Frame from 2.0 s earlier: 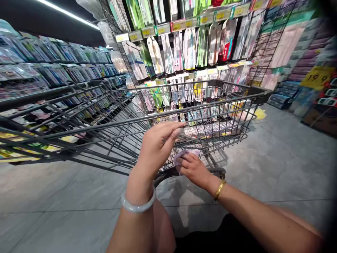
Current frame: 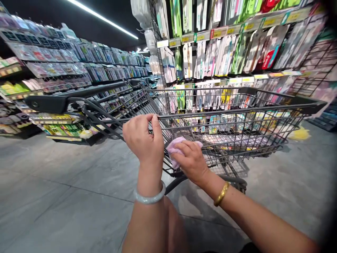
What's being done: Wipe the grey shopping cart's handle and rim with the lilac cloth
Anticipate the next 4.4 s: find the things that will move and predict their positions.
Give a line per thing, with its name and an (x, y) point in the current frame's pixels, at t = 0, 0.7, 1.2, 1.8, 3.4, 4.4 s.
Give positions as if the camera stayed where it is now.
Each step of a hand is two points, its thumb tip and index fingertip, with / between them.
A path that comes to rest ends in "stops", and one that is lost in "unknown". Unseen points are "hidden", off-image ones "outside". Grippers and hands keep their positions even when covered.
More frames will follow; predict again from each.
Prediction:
grey shopping cart: (190, 130) (189, 129) (195, 130) (219, 136) (263, 169) (219, 150)
lilac cloth: (178, 149) (168, 129) (183, 133) (233, 167) (230, 235) (243, 197)
left hand: (154, 116)/(155, 118) (154, 116)/(156, 117) (166, 119)/(169, 118) (221, 150)/(238, 130) (227, 233)/(176, 216) (214, 201)/(214, 204)
right hand: (174, 152)/(169, 150) (166, 142)/(161, 140) (181, 144)/(175, 140) (230, 178)/(223, 177) outside (242, 201)/(249, 198)

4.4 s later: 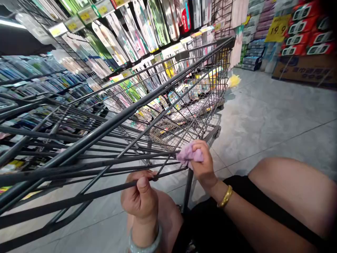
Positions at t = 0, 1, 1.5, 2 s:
grey shopping cart: (158, 126) (148, 129) (138, 130) hidden
lilac cloth: (190, 154) (200, 153) (205, 169) hidden
left hand: (143, 176)/(152, 176) (137, 220)/(162, 188) unknown
right hand: (191, 157)/(192, 152) (200, 152)/(201, 147) (209, 176)/(214, 181) unknown

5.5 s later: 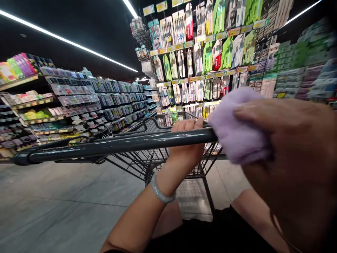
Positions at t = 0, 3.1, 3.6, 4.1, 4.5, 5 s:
grey shopping cart: (176, 144) hidden (182, 169) (199, 170) (172, 156) (163, 160)
lilac cloth: (240, 126) hidden (283, 111) (273, 148) (261, 103) (248, 116)

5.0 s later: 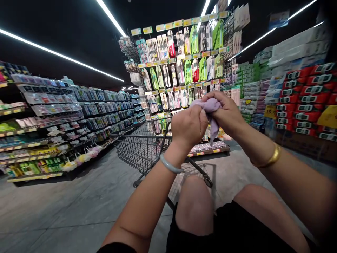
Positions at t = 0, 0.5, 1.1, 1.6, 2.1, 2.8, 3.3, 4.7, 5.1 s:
grey shopping cart: (155, 148) (158, 145) (153, 140) (153, 131) (156, 132) (158, 121) (159, 125) (176, 129) (180, 128)
lilac cloth: (210, 111) (203, 107) (200, 107) (194, 103) (194, 102) (193, 109) (191, 106) (205, 126) (200, 136)
left hand: (204, 111)/(199, 115) (199, 108)/(196, 108) (184, 117)/(182, 112) (188, 121)/(184, 113) (188, 121)/(184, 114) (188, 121)/(185, 113) (185, 120)/(187, 114) (191, 123)/(191, 121) (195, 126)/(193, 118)
right hand: (206, 109)/(202, 103) (203, 107)/(197, 104) (198, 105)/(197, 105) (195, 103)/(196, 103) (195, 102)/(191, 100) (193, 110)/(189, 112) (195, 106)/(196, 102) (203, 130)/(202, 128) (199, 138)/(198, 137)

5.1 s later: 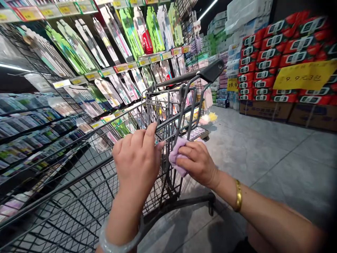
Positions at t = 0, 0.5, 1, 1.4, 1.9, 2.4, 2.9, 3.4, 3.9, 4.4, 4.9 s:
grey shopping cart: (124, 162) (117, 178) (97, 195) (103, 188) (105, 186) (114, 184) (112, 187) (122, 178) (111, 179) (117, 157) (101, 187)
lilac cloth: (179, 155) (175, 165) (167, 183) (167, 182) (168, 188) (169, 185) (168, 184) (166, 173) (164, 172) (174, 145) (180, 137)
left hand: (163, 141)/(155, 123) (163, 144)/(157, 122) (153, 163)/(163, 149) (154, 159)/(164, 149) (161, 161)/(166, 153) (164, 159)/(168, 153) (155, 159)/(160, 149) (132, 146)/(128, 153) (133, 146)/(127, 156) (135, 149)/(130, 156) (122, 151)/(112, 164)
right hand: (179, 160)/(176, 160) (177, 171)/(174, 171) (163, 191)/(161, 193) (162, 190)/(160, 191) (164, 186)/(163, 187) (165, 187)/(164, 188) (168, 181)/(164, 184) (167, 179)/(163, 181) (166, 179)/(159, 180) (168, 155)/(168, 158) (175, 143)/(177, 123)

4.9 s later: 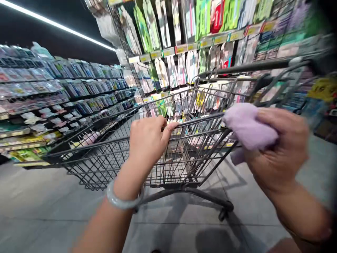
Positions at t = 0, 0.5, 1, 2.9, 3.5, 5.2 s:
grey shopping cart: (161, 144) (153, 155) (144, 159) (178, 151) (172, 150) (161, 150)
lilac cloth: (249, 129) (222, 116) (194, 143) (157, 115) (178, 124) (181, 158)
left hand: (179, 123)/(166, 131) (171, 126)/(157, 138) (168, 129)/(157, 135) (160, 122)/(152, 104) (179, 127)/(174, 105) (178, 169)/(178, 162)
right hand: (234, 134)/(256, 112) (215, 127)/(214, 117) (195, 147)/(189, 139) (227, 121)/(224, 103) (211, 123)/(210, 113) (190, 145)/(183, 135)

